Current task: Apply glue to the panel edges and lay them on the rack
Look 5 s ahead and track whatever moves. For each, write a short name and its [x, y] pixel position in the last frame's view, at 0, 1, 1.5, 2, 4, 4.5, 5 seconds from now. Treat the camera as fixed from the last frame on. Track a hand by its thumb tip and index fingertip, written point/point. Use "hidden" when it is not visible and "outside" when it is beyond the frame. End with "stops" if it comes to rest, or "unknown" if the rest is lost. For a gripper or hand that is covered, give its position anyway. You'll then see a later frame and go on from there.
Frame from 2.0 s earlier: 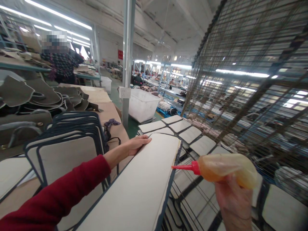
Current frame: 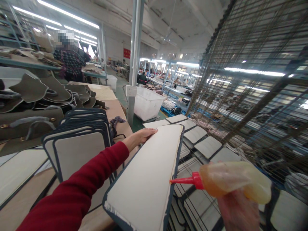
glue squeeze bottle with red nozzle: [229, 180] [230, 188] [228, 189] [227, 188] hidden [218, 178] [182, 169]
white panel with dark trim: [149, 172] [151, 168] [151, 166] [149, 163] [156, 145] [157, 136] [174, 149]
left hand: [159, 132]/[161, 133] [158, 129]/[160, 132] [154, 129]/[157, 132] [151, 128]/[154, 130] [139, 127]/[142, 126] [141, 125]/[145, 124] [151, 142]/[155, 140]
right hand: [232, 181]/[239, 166] [235, 188]/[236, 174] [235, 187]/[233, 173] [226, 192]/[231, 175] unknown

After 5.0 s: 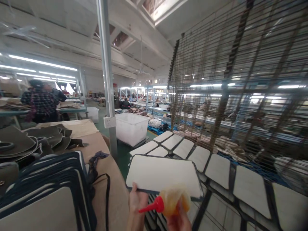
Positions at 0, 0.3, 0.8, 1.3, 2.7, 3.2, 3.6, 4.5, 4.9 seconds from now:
glue squeeze bottle with red nozzle: [173, 201] [187, 197] [192, 203] hidden [296, 211] [290, 205] [285, 208] outside outside
white panel with dark trim: [164, 176] [176, 178] [180, 179] [163, 176] [161, 202] [160, 204] [158, 204] [159, 199] [158, 195]
left hand: [136, 176]/[142, 170] [137, 186]/[140, 178] [176, 168]/[178, 155] [164, 165]/[169, 160] [162, 181]/[172, 177] [160, 182]/[171, 179] [158, 180]/[171, 178] [158, 178]/[171, 176] [157, 176]/[170, 174]
right hand: [181, 200]/[177, 194] [195, 197]/[190, 192] [200, 200]/[191, 192] unknown

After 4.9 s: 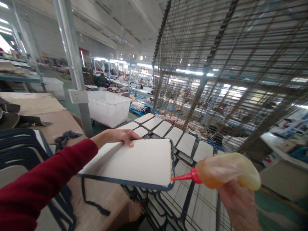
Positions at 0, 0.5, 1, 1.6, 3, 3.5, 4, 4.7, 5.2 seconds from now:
glue squeeze bottle with red nozzle: [225, 171] [223, 172] [221, 171] hidden [202, 166] [199, 168] [196, 169] [192, 172] [185, 181]
white panel with dark trim: [132, 162] [134, 159] [136, 159] [139, 162] [137, 168] [136, 171] [136, 170] [136, 164] [136, 160]
left hand: [132, 148]/[145, 146] [134, 147]/[144, 145] [137, 148]/[145, 146] [140, 149]/[147, 147] [139, 152]/[142, 152] [139, 151]/[141, 151] [139, 148]/[139, 149] [138, 145]/[136, 145] [137, 143]/[135, 143]
right hand: [230, 174]/[229, 158] [227, 173]/[229, 162] [220, 172]/[227, 167] unknown

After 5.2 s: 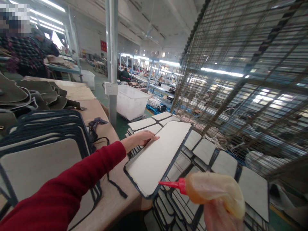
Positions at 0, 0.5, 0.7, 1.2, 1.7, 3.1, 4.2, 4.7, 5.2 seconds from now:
glue squeeze bottle with red nozzle: [212, 191] [234, 171] [229, 165] [205, 182] hidden [236, 172] [219, 172] [225, 160] [209, 166]
white panel with dark trim: [158, 156] [158, 159] [159, 158] [159, 152] [159, 155] [159, 159] [160, 159] [170, 165] [171, 167]
left hand: [162, 140]/[157, 139] [162, 139]/[158, 139] [163, 139]/[159, 139] [163, 137]/[158, 136] [163, 137]/[158, 137] [164, 143]/[164, 144] [164, 143]/[164, 143] [174, 150]/[175, 147] [171, 154]/[174, 147]
right hand: [211, 191]/[217, 181] [232, 168]/[243, 165] [229, 166]/[242, 165] [203, 184]/[214, 175] unknown

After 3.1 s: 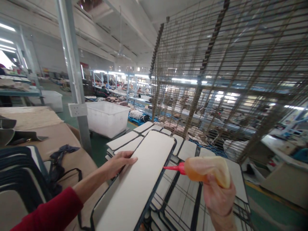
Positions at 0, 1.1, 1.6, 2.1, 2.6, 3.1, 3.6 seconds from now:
glue squeeze bottle with red nozzle: [205, 170] [193, 175] [197, 160] [186, 170] [172, 181] [169, 184] [172, 182]
white panel with dark trim: [137, 180] [138, 178] [149, 182] [151, 184] [142, 183] [135, 181] [134, 179]
left hand: [139, 160]/[141, 160] [140, 159]/[142, 158] [150, 165]/[153, 160] [149, 169]/[153, 160] [141, 169]/[146, 160] [135, 166]/[141, 158] [135, 163]/[142, 156]
right hand: [207, 170]/[216, 164] [201, 171]/[203, 166] [199, 160]/[205, 156] unknown

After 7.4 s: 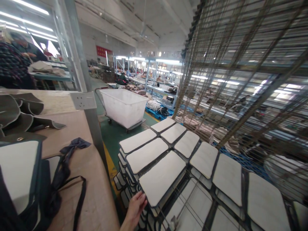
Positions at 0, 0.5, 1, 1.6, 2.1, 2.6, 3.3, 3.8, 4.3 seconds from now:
left hand: [145, 195]/[143, 189] [143, 199]/[137, 192] unknown

